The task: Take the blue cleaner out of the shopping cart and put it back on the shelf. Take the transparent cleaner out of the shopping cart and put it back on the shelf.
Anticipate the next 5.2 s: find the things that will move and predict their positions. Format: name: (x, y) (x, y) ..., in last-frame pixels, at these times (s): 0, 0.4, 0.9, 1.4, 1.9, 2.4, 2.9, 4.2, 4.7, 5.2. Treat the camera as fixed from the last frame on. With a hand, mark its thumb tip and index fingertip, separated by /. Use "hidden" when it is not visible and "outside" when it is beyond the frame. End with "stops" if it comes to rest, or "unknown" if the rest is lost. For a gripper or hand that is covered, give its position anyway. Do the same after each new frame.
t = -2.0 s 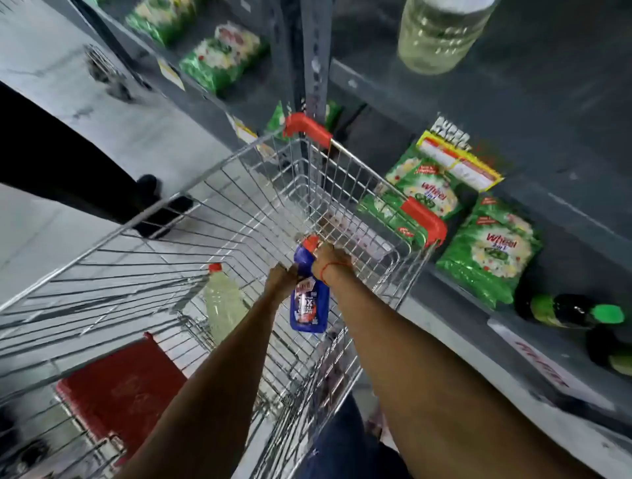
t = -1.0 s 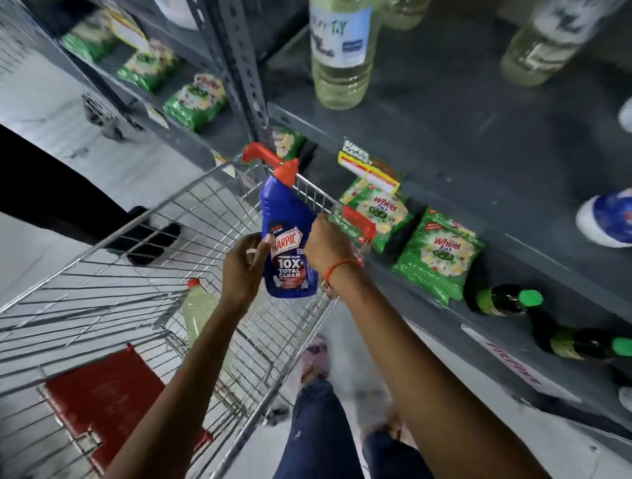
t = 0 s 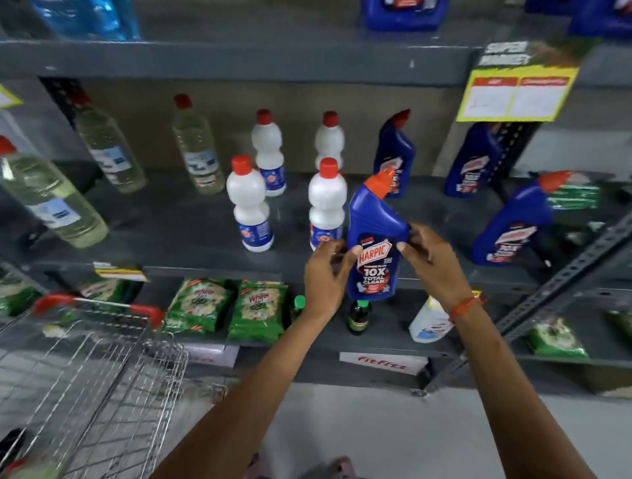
blue Harpic cleaner bottle: (375, 240) (416, 220) (416, 218) (419, 219) (409, 217) stops
transparent cleaner bottle with red cap: outside outside outside outside outside outside outside (19, 310) (137, 212) (169, 198)
left hand: (356, 249)/(352, 250) (399, 226)/(392, 228) (400, 225)/(391, 220) (405, 230)/(394, 219) (230, 242)/(222, 217) outside outside outside/(6, 301) (108, 224)/(112, 205) (141, 212)/(145, 188)
right hand: (400, 247)/(402, 227) (439, 228)/(443, 210) (438, 224)/(442, 205) (442, 226)/(453, 204) (264, 240)/(262, 223) (15, 374)/(16, 359) outside (11, 334)/(0, 320) (130, 246)/(137, 215) (164, 231)/(170, 198)

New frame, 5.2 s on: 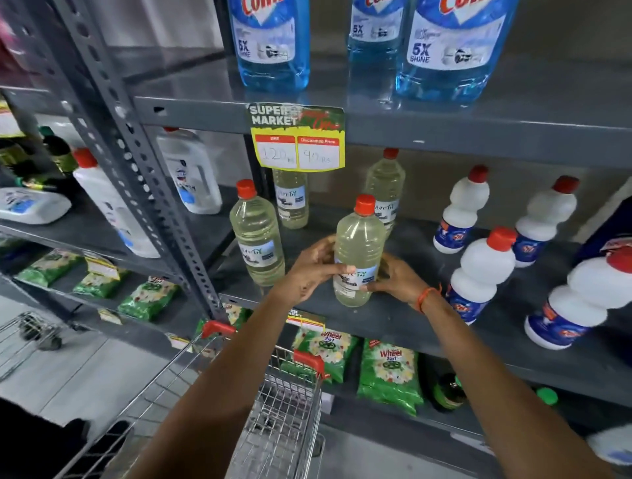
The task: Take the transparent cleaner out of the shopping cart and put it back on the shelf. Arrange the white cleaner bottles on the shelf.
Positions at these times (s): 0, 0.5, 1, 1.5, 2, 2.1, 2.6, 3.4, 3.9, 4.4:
transparent cleaner bottle with red cap: (358, 253) (366, 255) (370, 256) (372, 254) (372, 254) (373, 254) (372, 254) (361, 257) stops
white cleaner bottle with red cap: (481, 277) (481, 277) (481, 277) (481, 277) (481, 277) (481, 277) (481, 277) (481, 277) (466, 275) (474, 277)
left hand: (353, 274)/(350, 244) (363, 277)/(359, 245) (290, 284)/(233, 263) (283, 275)/(254, 265) (283, 275)/(256, 261) (283, 275)/(256, 262) (286, 275)/(256, 262) (502, 316)/(430, 273) (486, 320)/(449, 290) (511, 323)/(431, 281)
right hand: (363, 293)/(363, 254) (372, 294)/(370, 253) (336, 305)/(383, 271) (338, 294)/(380, 271) (339, 294)/(381, 272) (339, 294)/(381, 273) (338, 294)/(382, 271) (530, 333)/(601, 323) (533, 334)/(571, 321) (530, 333)/(576, 316)

